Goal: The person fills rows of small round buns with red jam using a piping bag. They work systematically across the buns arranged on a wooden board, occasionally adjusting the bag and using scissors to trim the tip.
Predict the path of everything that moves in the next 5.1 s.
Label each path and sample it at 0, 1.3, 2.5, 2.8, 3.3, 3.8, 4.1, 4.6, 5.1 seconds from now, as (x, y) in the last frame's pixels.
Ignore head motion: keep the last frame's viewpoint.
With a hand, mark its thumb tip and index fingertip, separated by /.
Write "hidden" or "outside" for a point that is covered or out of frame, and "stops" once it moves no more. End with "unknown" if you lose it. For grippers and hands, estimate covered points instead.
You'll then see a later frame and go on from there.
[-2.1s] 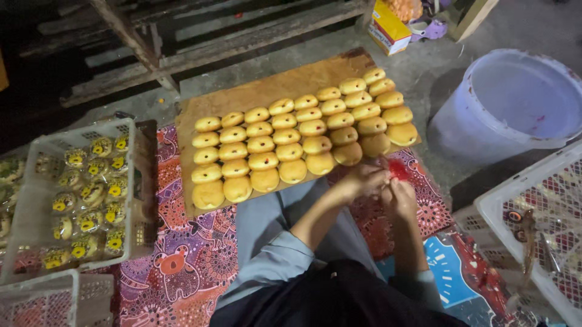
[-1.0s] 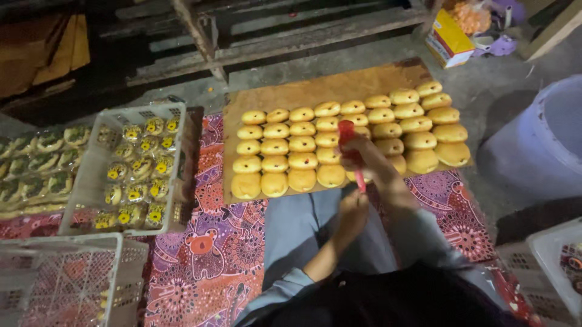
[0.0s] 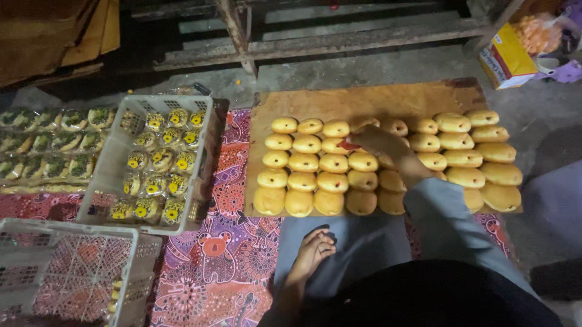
nearly empty red jam piping bag: (350, 144) (348, 145) (348, 129) (347, 132) (349, 137) (351, 135) (358, 134) (338, 172) (298, 193)
left hand: (320, 236)/(326, 231) (319, 235)/(325, 229) (318, 235)/(323, 230) (317, 232)/(323, 227) (316, 234)/(323, 229) (316, 234)/(322, 228) (320, 232)/(325, 227) (324, 227)/(329, 231) (288, 210)/(297, 205)
right hand: (346, 140)/(345, 146) (347, 141)/(355, 144) (345, 126)/(349, 128) (345, 130)/(347, 131) (346, 135)/(351, 141) (349, 133)/(354, 137) (373, 134)/(369, 140) (346, 187)/(334, 169) (294, 196)/(287, 202)

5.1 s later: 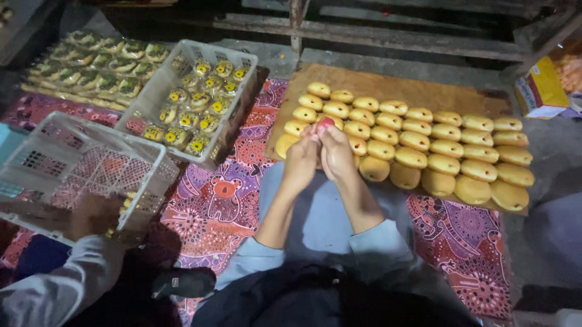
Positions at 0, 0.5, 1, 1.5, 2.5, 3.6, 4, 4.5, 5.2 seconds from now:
nearly empty red jam piping bag: (325, 125) (336, 125) (292, 153) (259, 182) (268, 167) (286, 175) (290, 176) (288, 170) (289, 170)
left hand: (313, 137)/(321, 139) (320, 169)/(320, 179) (282, 166)/(290, 178) (255, 204)/(263, 215) (284, 223)/(287, 232) (296, 249)/(296, 261) (298, 252)/(299, 262) (285, 240)/(288, 247) (278, 244)/(284, 248)
right hand: (321, 127)/(313, 132) (332, 119)/(332, 129) (296, 159)/(280, 157) (258, 189)/(255, 192) (265, 173)/(262, 175) (278, 169)/(280, 164) (282, 172)/(283, 166) (282, 162)/(282, 169) (284, 164)/(282, 168)

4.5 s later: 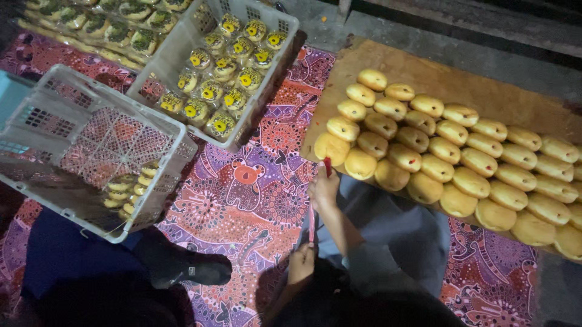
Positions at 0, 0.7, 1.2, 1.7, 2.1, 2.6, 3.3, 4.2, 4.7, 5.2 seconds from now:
nearly empty red jam piping bag: (326, 172) (326, 172) (347, 154) (349, 145) (351, 143) (354, 147) (363, 132) (354, 145) (361, 142) (366, 135)
left hand: (311, 245)/(313, 252) (304, 249)/(309, 253) (335, 245)/(338, 240) (337, 236)/(336, 234) (334, 235)/(334, 233) (334, 231)/(334, 232) (340, 175)/(346, 177) (348, 191)/(349, 209) (346, 191)/(348, 206) (358, 204)/(358, 204)
right hand: (322, 163)/(321, 172) (323, 166)/(320, 169) (344, 153)/(341, 161) (344, 144)/(354, 149) (346, 144)/(348, 148) (352, 151)/(357, 152) (361, 148)/(350, 138) (358, 147)/(354, 155) (357, 149)/(358, 152) (364, 140)/(362, 150)

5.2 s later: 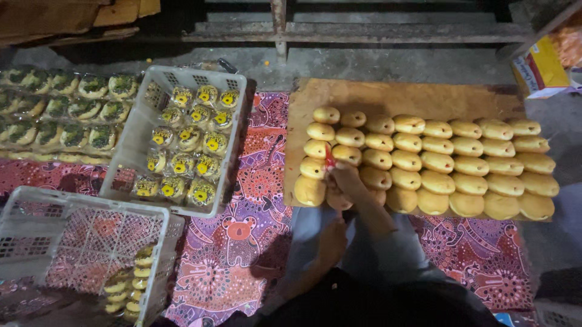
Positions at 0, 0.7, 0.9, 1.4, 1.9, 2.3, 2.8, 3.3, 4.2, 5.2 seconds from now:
nearly empty red jam piping bag: (329, 160) (325, 158) (325, 156) (329, 151) (328, 152) (328, 153) (335, 156) (337, 180) (328, 183) (324, 185)
left hand: (342, 225)/(342, 225) (354, 231)/(354, 222) (340, 225)/(343, 225) (334, 227)/(338, 228) (333, 227)/(337, 229) (333, 227)/(336, 228) (334, 215)/(336, 211) (331, 216)/(337, 223) (336, 232)/(338, 241) (331, 229)/(335, 237)
right hand: (329, 166)/(329, 175) (321, 159)/(328, 165) (321, 155)/(328, 160) (324, 150)/(331, 153) (326, 151)/(329, 154) (326, 151)/(330, 153) (336, 158)/(331, 159) (338, 193)/(325, 193) (324, 184)/(326, 193) (318, 173)/(321, 186)

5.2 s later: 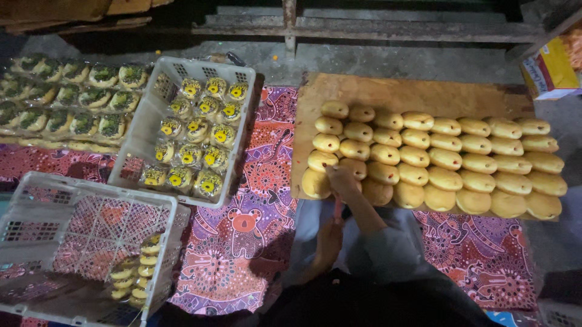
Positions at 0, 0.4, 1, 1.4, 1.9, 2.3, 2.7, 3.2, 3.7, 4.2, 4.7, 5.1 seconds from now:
nearly empty red jam piping bag: (333, 178) (338, 172) (344, 163) (346, 167) (390, 191) (526, 265) outside hidden hidden hidden hidden hidden
full red jam piping bag: hidden hidden hidden hidden hidden hidden hidden outside outside outside outside (556, 305)
left hand: (338, 222)/(342, 230) (344, 223)/(349, 227) (354, 190)/(359, 197) (354, 192)/(360, 199) (388, 229)/(391, 228) (434, 264)/(435, 264) (437, 250)/(438, 249) (554, 255)/(535, 247) (543, 257)/(535, 245) outside/(580, 222) outside (557, 316)/(557, 304)
right hand: (326, 166)/(329, 179) (339, 169)/(335, 178) (330, 149)/(338, 151) (333, 147)/(337, 149) (392, 203)/(382, 204) (529, 257)/(518, 250) outside (566, 281)/(575, 273) outside outside outside outside

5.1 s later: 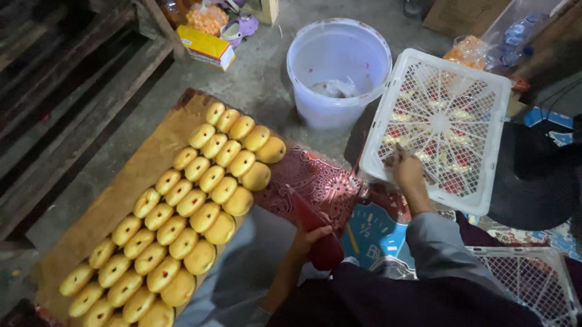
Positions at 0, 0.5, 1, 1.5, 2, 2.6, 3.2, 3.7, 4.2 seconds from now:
full red jam piping bag: (316, 232) (303, 246) (292, 273) (261, 297) outside outside outside stops
dark-handled scissors: (394, 163) (408, 163) (406, 169) (296, 238) (217, 306) (203, 320) outside outside (203, 319)
left hand: (329, 230)/(326, 218) (310, 237)/(310, 235) (300, 265)/(288, 238) (268, 280)/(260, 260) outside/(207, 309) outside stops
right hand: (397, 156)/(399, 146) (399, 163)/(414, 157) (393, 157)/(393, 163) (311, 250)/(290, 221) (258, 289)/(218, 285) (244, 301)/(206, 297) (239, 306)/(195, 304) (238, 304)/(196, 301) (246, 296)/(207, 292)

